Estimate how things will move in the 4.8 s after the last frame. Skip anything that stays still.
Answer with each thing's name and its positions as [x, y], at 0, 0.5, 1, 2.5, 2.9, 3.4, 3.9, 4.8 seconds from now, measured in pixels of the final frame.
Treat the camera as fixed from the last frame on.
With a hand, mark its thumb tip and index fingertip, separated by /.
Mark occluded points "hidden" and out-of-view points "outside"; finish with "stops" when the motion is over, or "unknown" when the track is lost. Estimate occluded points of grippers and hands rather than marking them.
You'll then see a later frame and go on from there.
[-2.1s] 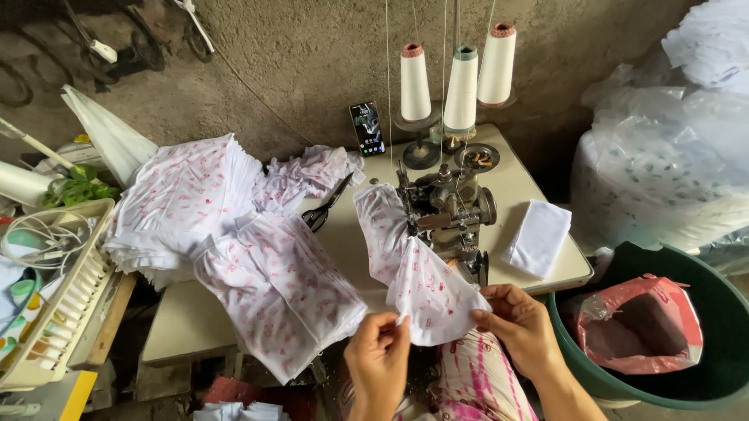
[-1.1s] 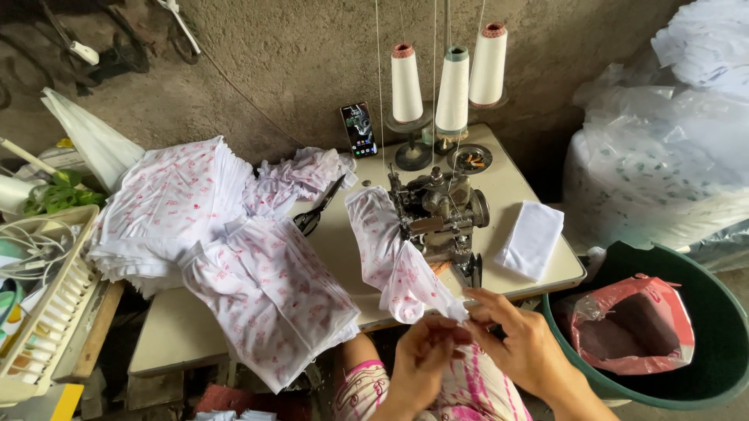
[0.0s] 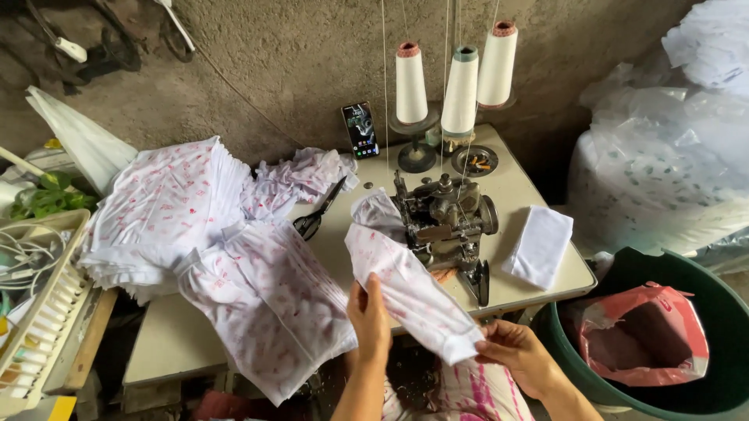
white pink-print baby pants: [398, 275] [395, 267] [389, 258] [378, 243] [374, 236] [380, 246] [385, 240] [395, 311]
left hand: [374, 278]/[382, 294] [392, 269]/[391, 255] [420, 268]/[414, 252] [419, 282]/[414, 264] [418, 280]/[415, 261] [393, 236]/[392, 232] [376, 211]/[373, 212] [410, 330]/[404, 346]
right hand: [480, 347]/[480, 343] [444, 360]/[451, 363] [482, 362]/[484, 355] [419, 333]/[418, 332] [419, 307]/[417, 308] [413, 287]/[412, 277] [417, 271]/[411, 263] [420, 284]/[423, 292]

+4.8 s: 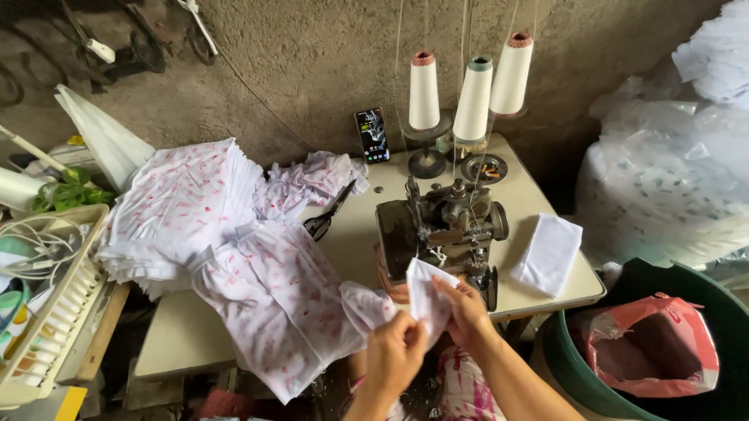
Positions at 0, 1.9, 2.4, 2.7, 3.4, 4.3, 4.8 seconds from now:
white pink-print baby pants: [407, 304] outside [53, 347] [233, 318] [253, 298] [261, 346] [261, 346]
white pink-print baby pants: [176, 196] [176, 196] [176, 196] [176, 196] [176, 196] [225, 193] [323, 153]
left hand: [423, 322]/[417, 337] outside [104, 289]/[96, 278] [231, 349]/[214, 345] [307, 268]/[309, 268] [285, 153]/[283, 146] [277, 109]/[270, 71]
right hand: [432, 279]/[435, 288] [465, 412]/outside [262, 208]/[254, 183] [326, 285]/[325, 265] [390, 327]/[388, 304] [393, 323]/[390, 311] [406, 337]/[396, 296]

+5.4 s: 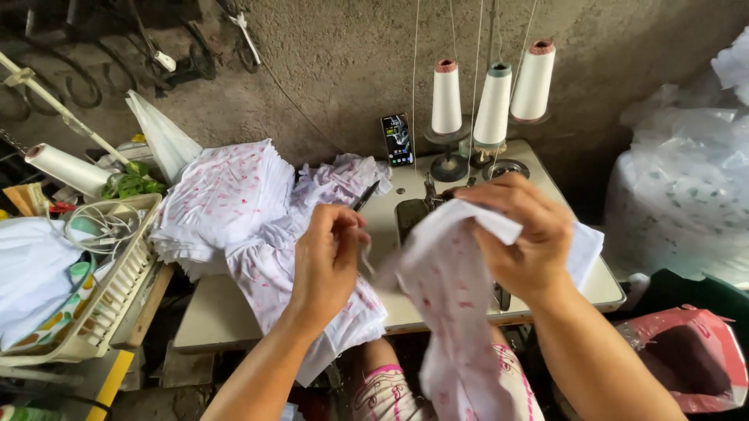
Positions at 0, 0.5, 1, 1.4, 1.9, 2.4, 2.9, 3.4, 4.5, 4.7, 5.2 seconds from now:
white pink-print baby pants: [454, 292] [487, 394] [415, 375] outside [456, 357] [417, 315] [409, 280] [419, 303] [424, 278] [426, 277] [420, 266]
left hand: [353, 229]/[353, 229] [410, 278]/[413, 269] [368, 273]/[360, 273] [443, 314]/[472, 317] [456, 267]/[426, 260] [390, 239]/[393, 233] [388, 244]/[388, 239] [424, 238]/[425, 236] [429, 272]/[441, 245] [441, 272]/[443, 243] [444, 273]/[441, 250]
right hand: [470, 208]/[459, 198] [489, 245]/[487, 243] [483, 234]/[483, 239] [439, 253]/[444, 248] [457, 286]/[459, 279] [443, 337]/[443, 346] [446, 324]/[447, 322] [450, 354]/[444, 344] [466, 366]/[462, 347] [459, 357]/[457, 359] [452, 334]/[450, 341]

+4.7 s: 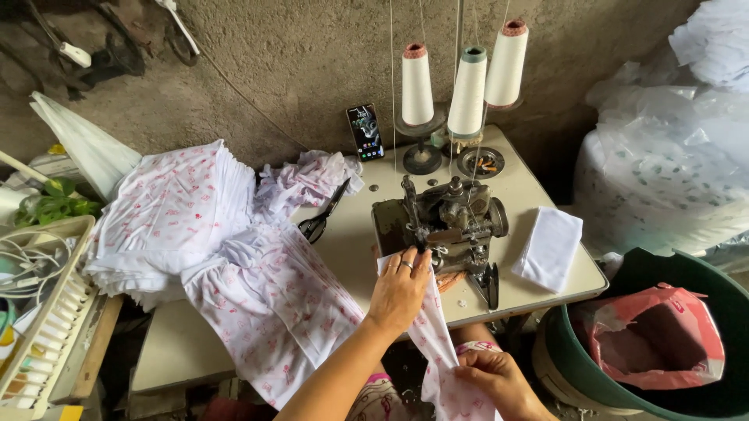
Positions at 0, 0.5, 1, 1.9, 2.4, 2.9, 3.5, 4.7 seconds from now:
white pink-print baby pants: [435, 333] [426, 324] [422, 316] [416, 295] [411, 281] [419, 295] [418, 294] [415, 299]
left hand: [428, 280]/[427, 250] [431, 283]/[426, 258] [431, 284]/[426, 262] [427, 272]/[426, 261] [386, 199]/[378, 225] [420, 341]/[399, 331] [326, 258]/[309, 249] [462, 370]/[450, 366]
right hand: [454, 370]/[453, 373] [445, 345]/[444, 353] [443, 321]/[439, 325] [439, 296]/[432, 302] [441, 336]/[438, 334] [468, 357]/[470, 353] [487, 349]/[489, 345] [476, 365]/[481, 364]

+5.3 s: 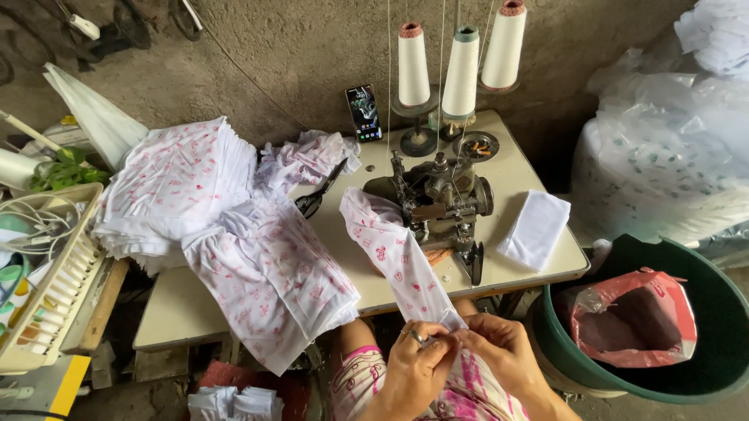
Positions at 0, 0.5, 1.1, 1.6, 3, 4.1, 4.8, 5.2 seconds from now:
white pink-print baby pants: [398, 260] [400, 263] [398, 267] [400, 264] [400, 260] [376, 227] [383, 221] [381, 213]
left hand: [458, 345]/[456, 338] [374, 256]/[372, 262] [374, 250]/[376, 250] [388, 259]/[376, 263] [422, 248]/[417, 235] [419, 254]/[414, 237] [375, 188]/[370, 192] [365, 184]/[363, 189]
right hand: [460, 335]/[453, 331] [467, 326]/[473, 321] [449, 335]/[450, 333] [458, 332]/[452, 331] [446, 338]/[444, 339] [424, 282]/[428, 280] [413, 254]/[408, 237] [412, 255]/[408, 241]

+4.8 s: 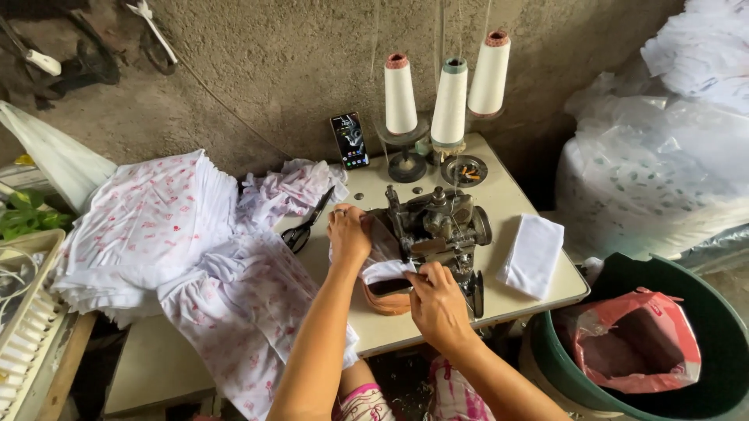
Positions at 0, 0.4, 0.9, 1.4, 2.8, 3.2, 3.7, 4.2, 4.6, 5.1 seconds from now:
white pink-print baby pants: [379, 251] [377, 243] [374, 303] [424, 312] outside outside [197, 311] [261, 332] stops
left hand: [368, 217]/[363, 221] [358, 213]/[355, 218] [344, 297]/[336, 286] [442, 344]/[429, 349] outside outside [100, 374]/[101, 362] [241, 409]/[237, 406] [335, 355]/[329, 350] [340, 361]/[331, 355]
right hand: [414, 286]/[408, 268] [412, 286]/[407, 272] [419, 291]/[408, 299] [445, 270]/[445, 274] outside/[439, 409] [406, 384]/[411, 390] [259, 261]/[264, 252] [338, 341]/[334, 318] [337, 329]/[332, 312] [342, 346]/[350, 345]

